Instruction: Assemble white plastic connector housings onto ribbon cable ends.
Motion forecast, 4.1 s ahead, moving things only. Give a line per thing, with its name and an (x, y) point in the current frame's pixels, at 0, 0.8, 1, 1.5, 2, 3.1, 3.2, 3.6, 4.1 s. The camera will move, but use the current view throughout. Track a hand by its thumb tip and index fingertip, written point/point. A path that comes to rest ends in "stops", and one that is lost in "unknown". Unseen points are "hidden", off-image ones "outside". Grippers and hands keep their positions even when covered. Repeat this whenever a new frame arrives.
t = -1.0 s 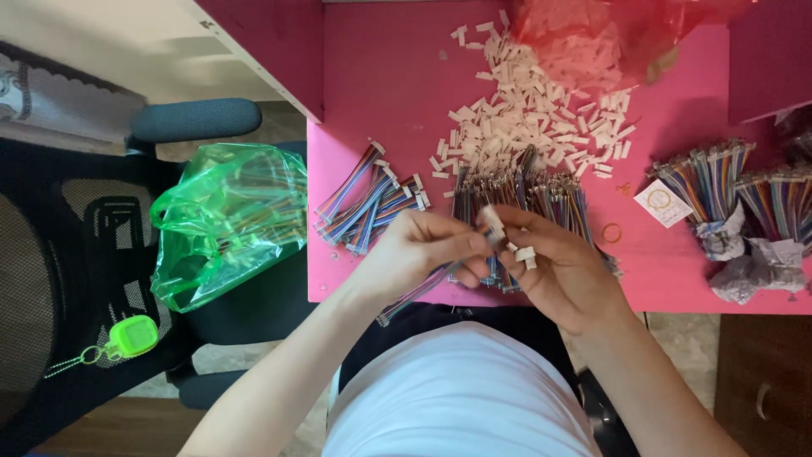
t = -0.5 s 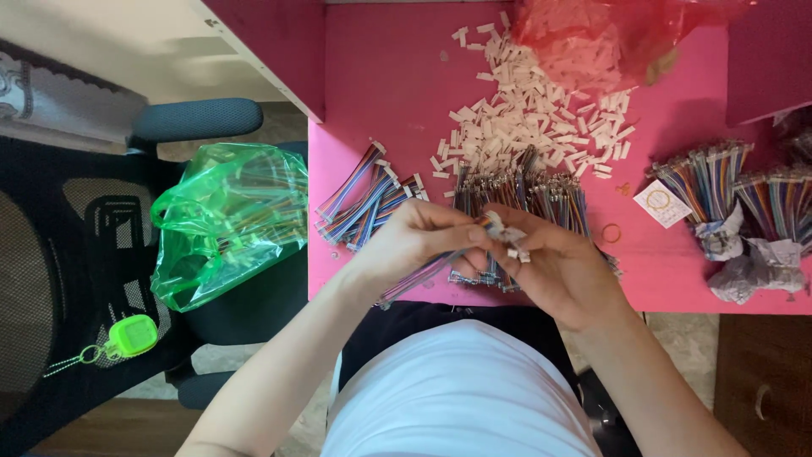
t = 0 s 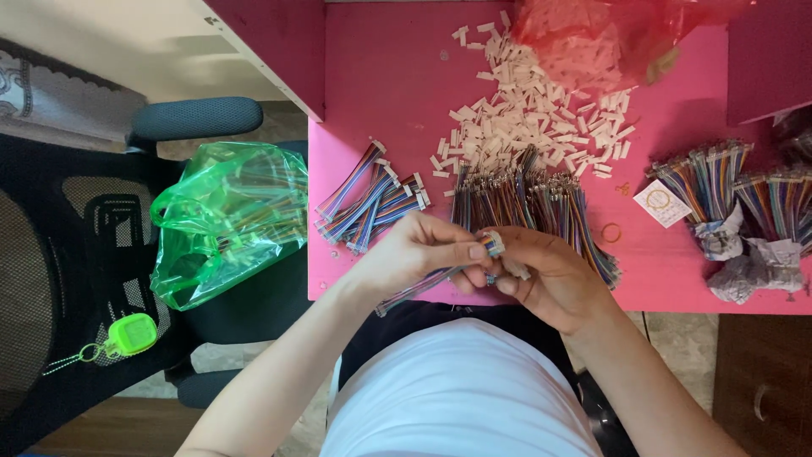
white plastic connector housing: (511, 264) (499, 260) (503, 264) (499, 262) (500, 266) (500, 268) (498, 265) (499, 265) (493, 266)
small bunch of white connector housings: (523, 273) (531, 276) (533, 277) (538, 280) (538, 282) (542, 288) hidden hidden hidden
left hand: (479, 251)/(488, 262) (479, 269)/(485, 280) (484, 270)/(488, 281) (480, 281)/(473, 297) (477, 275)/(472, 290) stops
right hand: (502, 244)/(483, 244) (501, 252)/(476, 238) (501, 265)/(476, 244) (517, 258)/(493, 250) (518, 264)/(493, 252) (519, 266)/(496, 252) (517, 265)/(494, 251) (515, 265)/(496, 252) (503, 270)/(492, 258)

